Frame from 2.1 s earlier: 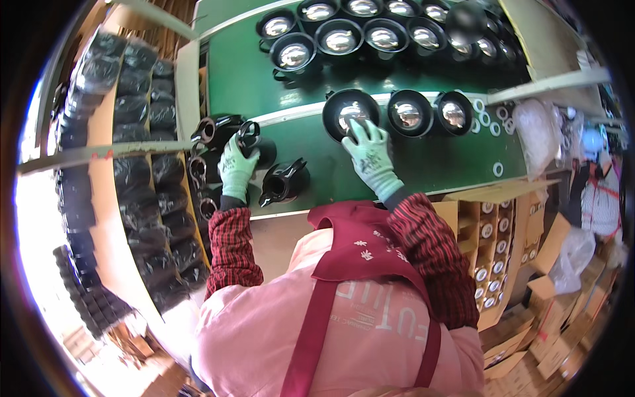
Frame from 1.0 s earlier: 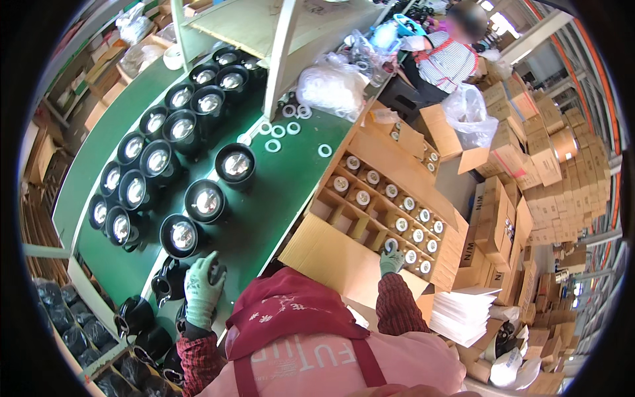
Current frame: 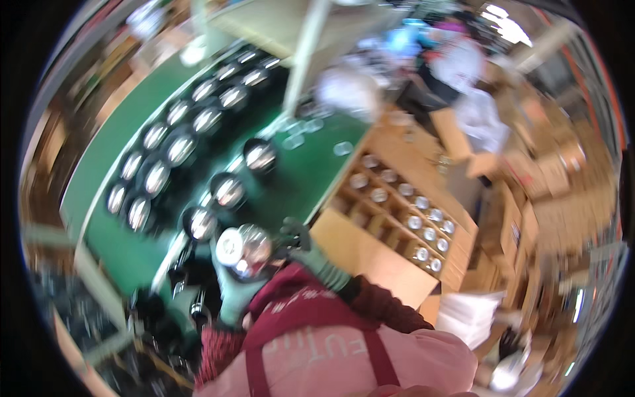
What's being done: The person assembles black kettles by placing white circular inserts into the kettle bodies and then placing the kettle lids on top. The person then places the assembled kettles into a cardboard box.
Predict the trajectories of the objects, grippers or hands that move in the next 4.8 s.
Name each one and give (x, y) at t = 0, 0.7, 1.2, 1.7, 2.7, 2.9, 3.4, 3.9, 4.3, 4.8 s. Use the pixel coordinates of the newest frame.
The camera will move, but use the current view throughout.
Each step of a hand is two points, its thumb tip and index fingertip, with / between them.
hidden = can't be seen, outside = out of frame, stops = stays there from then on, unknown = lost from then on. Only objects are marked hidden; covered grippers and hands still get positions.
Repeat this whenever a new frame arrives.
black kettle body: (185, 268) (193, 261) (173, 262) (235, 277) (171, 256) (181, 253) stops
silver glass liner with white ring: (244, 250) (261, 252) (262, 253) (225, 255) (172, 255) (184, 252) stops
silver glass liner with white ring: (421, 254) (421, 254) (421, 254) (421, 254) (421, 254) (421, 254) (421, 254) (418, 261) (414, 245) (286, 255)
left hand: (269, 269)/(226, 232) (176, 263)/(168, 250) (132, 274)/(138, 259) (206, 287)/(195, 260) (162, 283)/(156, 274) (185, 270)/(171, 261) (181, 257)/(163, 243) (264, 248)/(270, 228) (312, 258)/(313, 231) (294, 276)/(242, 227)
right hand: (288, 247)/(284, 227) (285, 245)/(260, 238) (285, 248)/(262, 234) (269, 271)/(251, 235) (189, 275)/(182, 270) (198, 274)/(191, 266) (378, 239)/(380, 235) (407, 266)/(418, 260) (410, 256)/(418, 243) (300, 254)/(316, 214)

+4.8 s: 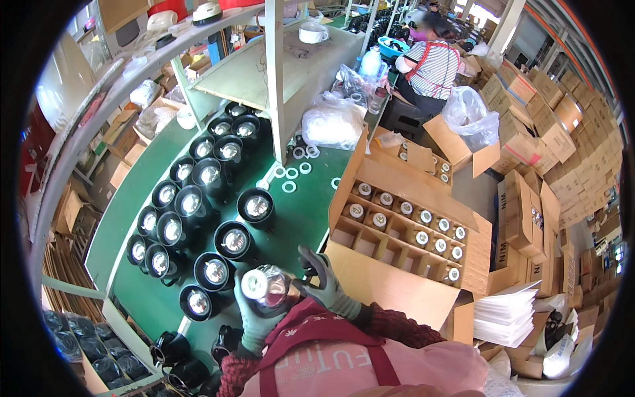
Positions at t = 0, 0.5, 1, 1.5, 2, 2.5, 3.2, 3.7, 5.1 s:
black kettle body: (227, 343) (227, 343) (231, 343) (273, 335) (286, 323) (269, 294) (279, 245) stops
black kettle body: (171, 348) (171, 348) (171, 348) (171, 348) (171, 348) (171, 348) (171, 348) (171, 348) (181, 358)
silver glass liner with white ring: (266, 289) (282, 305) (303, 307) (316, 310) hidden hidden (280, 245) stops
silver glass liner with white ring: (453, 275) (453, 275) (453, 275) (453, 275) (453, 275) (453, 275) (453, 275) (447, 277) (236, 316)
left hand: (293, 308)/(240, 272) (215, 336)/(192, 333) (219, 348)/(208, 339) (241, 351)/(241, 340) (260, 334)/(248, 308) (260, 322)/(255, 312) (264, 335)/(257, 325) (275, 336)/(269, 323) (174, 338)/(150, 325)
right hand: (295, 288)/(303, 250) (302, 310)/(282, 294) (313, 315)/(296, 294) (312, 307)/(296, 305) (314, 313)/(296, 292) (293, 307)/(290, 290) (347, 265)/(351, 252) (436, 282)/(447, 278) (262, 310)/(245, 312)

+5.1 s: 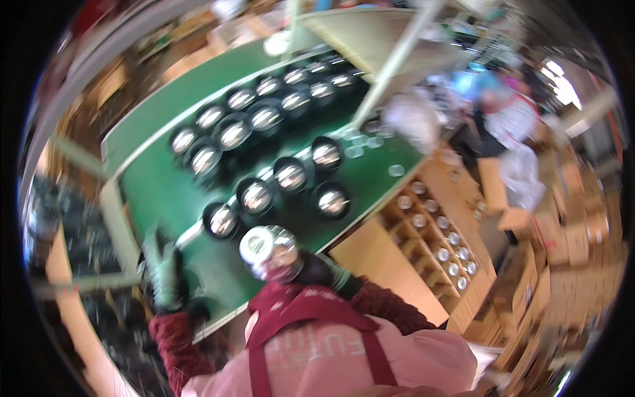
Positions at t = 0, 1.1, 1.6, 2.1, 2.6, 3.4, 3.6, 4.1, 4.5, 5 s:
black kettle body: (169, 273) (272, 265) (285, 268) (298, 233) (295, 222) stops
black kettle body: (168, 293) (168, 293) (168, 293) (170, 292) (202, 263) (222, 256) (204, 262) stops
silver glass liner with white ring: (270, 253) hidden hidden (298, 236) (296, 224) stops
silver glass liner with white ring: (419, 220) (419, 220) (419, 220) (419, 220) (419, 220) (413, 219) (422, 222) (313, 255) (270, 252) (273, 253)
left hand: (175, 251)/(154, 227) (231, 270)/(233, 245) (255, 275)/(254, 252) (171, 277)/(154, 273) (196, 274)/(180, 247) (212, 233)/(209, 223) (276, 248)/(271, 222) (318, 278)/(300, 231) (222, 258)/(210, 223) (178, 259)/(173, 248)
right hand: (293, 257)/(272, 251) (306, 269)/(300, 241) (323, 260)/(320, 240) (306, 260)/(303, 250) (327, 251)/(326, 238) (406, 222)/(413, 219) (420, 233)/(431, 222) (340, 270)/(339, 235) (298, 251)/(279, 241) (301, 253)/(284, 241)

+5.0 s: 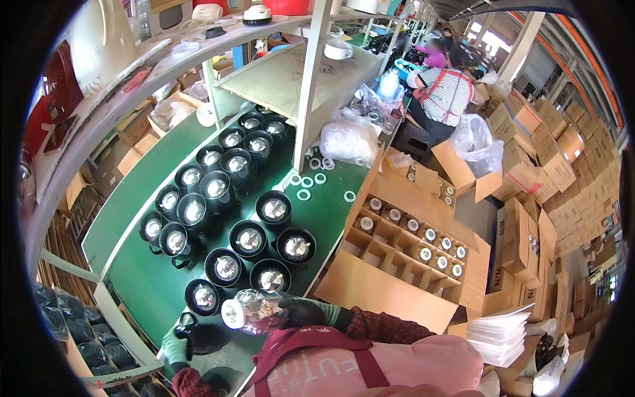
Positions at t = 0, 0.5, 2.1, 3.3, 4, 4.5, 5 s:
black kettle body: (201, 337) (222, 334) (237, 309) stops
black kettle body: (215, 383) (215, 383) (215, 383) (215, 383) (215, 383) (198, 379) (241, 333)
silver glass liner with white ring: (254, 312) (262, 307) (238, 310) stops
silver glass liner with white ring: (426, 254) (426, 254) (426, 254) (365, 266) (261, 315) (256, 312) hidden
left hand: (181, 338)/(174, 331) (189, 351)/(188, 332) (243, 332)/(229, 325) (333, 313)/(315, 273) (201, 363)/(182, 350) (184, 392)/(180, 390) (203, 346)/(202, 334)
right hand: (282, 304)/(265, 298) (269, 317)/(253, 300) (292, 310)/(284, 302) (391, 274)/(392, 261) (290, 296)/(276, 303) (282, 295)/(255, 303) (274, 319)/(256, 299)

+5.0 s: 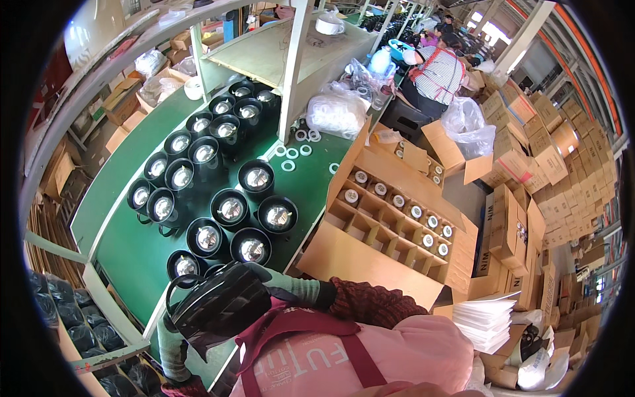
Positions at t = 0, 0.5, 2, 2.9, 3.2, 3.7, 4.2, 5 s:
black kettle with silver liner: (206, 237) (206, 237) (206, 237) (194, 253) (138, 255) (129, 223) stops
black kettle body: (185, 266) (185, 266) (184, 268) (168, 284) (120, 290) (110, 249) (112, 247) (114, 244)
black kettle body: (251, 247) (251, 247) (253, 246) (239, 261) (177, 253) (157, 230) (159, 235) (163, 234)
black kettle body: (217, 282) (217, 282) (217, 282) (202, 298) (152, 294) (132, 261) (134, 260) (135, 256)
black kettle body: (220, 306) (224, 319) (191, 310) (179, 328) (141, 332) (118, 285) (118, 282) (118, 279)
silver glass liner with white ring: (186, 267) (186, 267) (185, 269) (170, 284) (121, 290) (111, 250) (113, 247) (114, 245)
silver glass liner with white ring: (252, 249) (252, 249) (253, 248) (239, 262) (179, 255) (158, 230) (159, 235) (164, 234)
silver glass liner with white ring: (222, 282) (222, 282) (222, 282) (206, 298) (155, 295) (134, 261) stops
silver glass liner with white ring: hidden hidden (191, 310) (177, 326) (137, 330) hidden hidden hidden
left hand: (183, 319)/(182, 307) (204, 338)/(190, 312) (217, 288)/(196, 280) (195, 299)/(186, 292) (148, 303)/(138, 297) (128, 262)/(122, 255) stops
right hand: (251, 289)/(234, 269) (259, 308)/(234, 276) (254, 267)/(247, 242) (214, 282)/(208, 268) (160, 280)/(154, 266) (136, 249)/(137, 231) (142, 222)/(138, 208) (146, 218)/(142, 220)

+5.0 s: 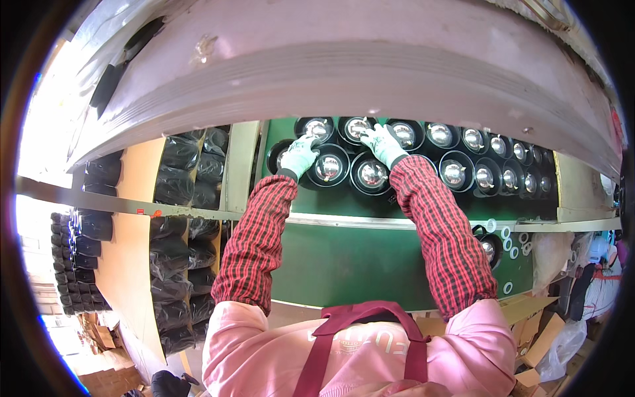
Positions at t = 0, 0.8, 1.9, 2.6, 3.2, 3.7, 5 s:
black kettle with silver liner: (452, 252) (452, 252) (452, 252) (452, 252) (415, 277) (376, 300) (256, 164)
black kettle with silver liner: (488, 250) (488, 250) (488, 250) (488, 250) (483, 251) (402, 242) (292, 160)
black kettle body: (460, 294) (460, 294) (460, 294) (460, 294) (455, 292) (454, 288) (457, 258)
black kettle body: (285, 157) (280, 157) (281, 127) stops
silver glass liner with white ring: (459, 294) (459, 294) (459, 294) (459, 294) (455, 291) (454, 288) (459, 257)
left hand: (317, 153)/(317, 142) (309, 153)/(300, 134) (295, 139)/(296, 125) (396, 147)/(404, 139) (481, 260)/(479, 260) (386, 272)/(391, 264) (277, 157)/(267, 159)
right hand: (371, 144)/(364, 139) (375, 154)/(371, 142) (391, 254)/(388, 246) (424, 290)/(435, 279) (436, 298)/(451, 293) (438, 299)/(446, 290) (443, 269)/(450, 259)

